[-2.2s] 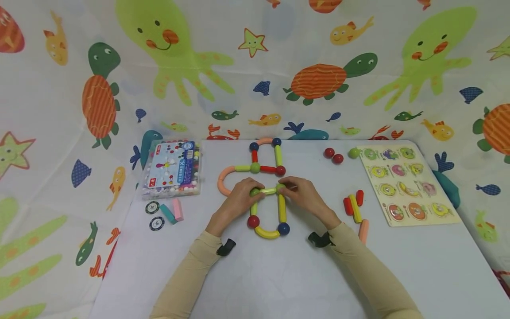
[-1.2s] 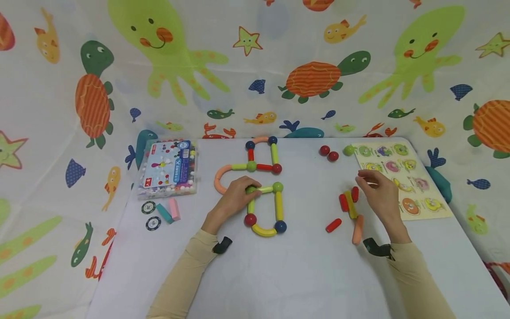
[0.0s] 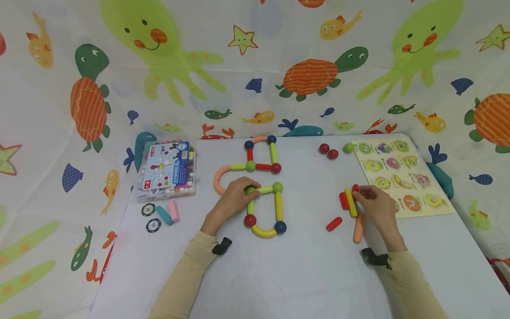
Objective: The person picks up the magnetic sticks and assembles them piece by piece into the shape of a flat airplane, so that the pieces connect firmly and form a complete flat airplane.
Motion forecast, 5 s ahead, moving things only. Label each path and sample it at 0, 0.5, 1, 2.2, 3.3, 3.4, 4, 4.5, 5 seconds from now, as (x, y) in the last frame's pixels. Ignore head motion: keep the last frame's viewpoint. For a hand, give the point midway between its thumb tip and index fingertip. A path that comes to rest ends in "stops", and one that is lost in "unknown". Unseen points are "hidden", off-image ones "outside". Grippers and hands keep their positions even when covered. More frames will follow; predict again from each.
long yellow magnetic stick: (351, 203) (346, 201) (345, 193) (289, 173) (293, 174) stops
long peach magnetic stick: (359, 229) (359, 229) (359, 229) (359, 229) (359, 229) (359, 229) (359, 225) (361, 207) (308, 185)
right hand: (353, 192) (344, 201) (341, 195) (285, 174) (356, 191) (358, 201) (356, 230) (358, 211) (307, 186)

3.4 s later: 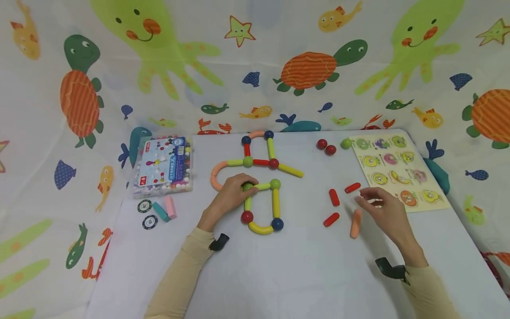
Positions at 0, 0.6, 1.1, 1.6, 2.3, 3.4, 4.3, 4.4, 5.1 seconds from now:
long peach magnetic stick: (355, 224) (356, 221) (359, 204) (306, 181) (291, 182) stops
left hand: (253, 188) (253, 188) (254, 189) (253, 189) (253, 189) (255, 189) (273, 183) stops
right hand: (356, 197) (353, 226) (356, 208) (305, 183) (289, 184) (343, 167) (347, 160) (341, 153) (326, 147)

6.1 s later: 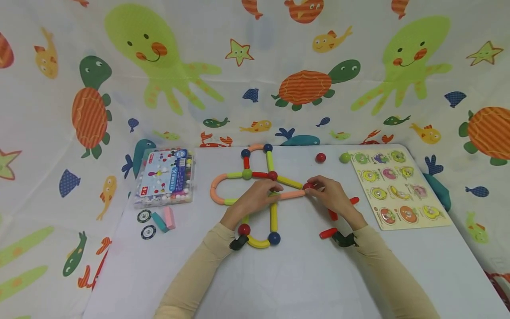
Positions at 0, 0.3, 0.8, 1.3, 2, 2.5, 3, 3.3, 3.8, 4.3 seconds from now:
left hand: (277, 195) (282, 188) (289, 182) (288, 181) (292, 193) (287, 196) (286, 195) (286, 194) (286, 192) (262, 189)
right hand: (303, 187) (303, 187) (304, 187) (303, 187) (303, 187) (303, 187) (303, 188) (302, 187) (303, 185) (326, 172)

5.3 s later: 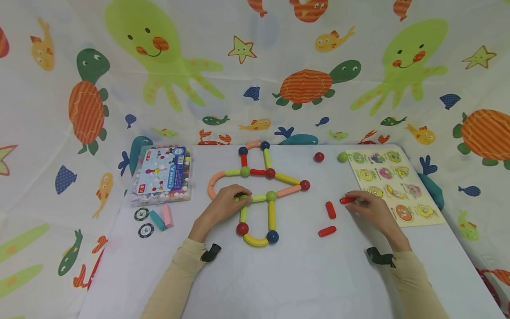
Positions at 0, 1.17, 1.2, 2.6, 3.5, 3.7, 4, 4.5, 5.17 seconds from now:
short red magnetic stick: (347, 200) (315, 179) stops
short red magnetic stick: (331, 210) (331, 210) (331, 210) (331, 210) (328, 196) (322, 191) (317, 189) stops
right hand: (343, 202) (310, 181) (309, 182) (336, 186) (324, 199) (318, 193) (313, 190) (310, 190) (326, 151)

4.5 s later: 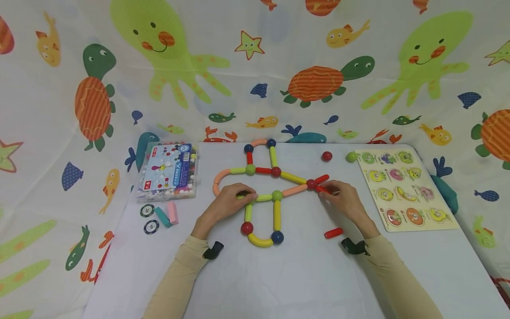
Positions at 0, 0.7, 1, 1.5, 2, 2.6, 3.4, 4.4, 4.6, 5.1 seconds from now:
red magnetic ball: (327, 156) (327, 156) (327, 156) (326, 156) (341, 160) (332, 174) stops
green magnetic ball: (351, 157) (351, 157) (351, 157) (351, 157) (351, 157) (351, 157) (351, 157) (353, 157) (356, 156) (345, 188)
right hand: (317, 190) (335, 151) (325, 150) (324, 153) (337, 156) (328, 171) (346, 156) (350, 154) (353, 154) (342, 187)

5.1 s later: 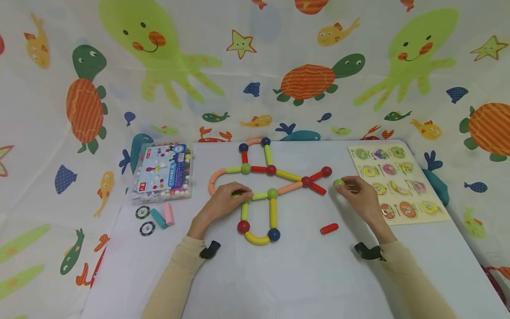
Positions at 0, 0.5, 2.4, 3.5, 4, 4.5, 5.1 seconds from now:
short red magnetic stick: (329, 229) (329, 229) (328, 230) (336, 171) (328, 182) stops
green magnetic ball: (339, 184) (332, 194) stops
right hand: (336, 183) (329, 194) (322, 235) (333, 169) (327, 178) stops

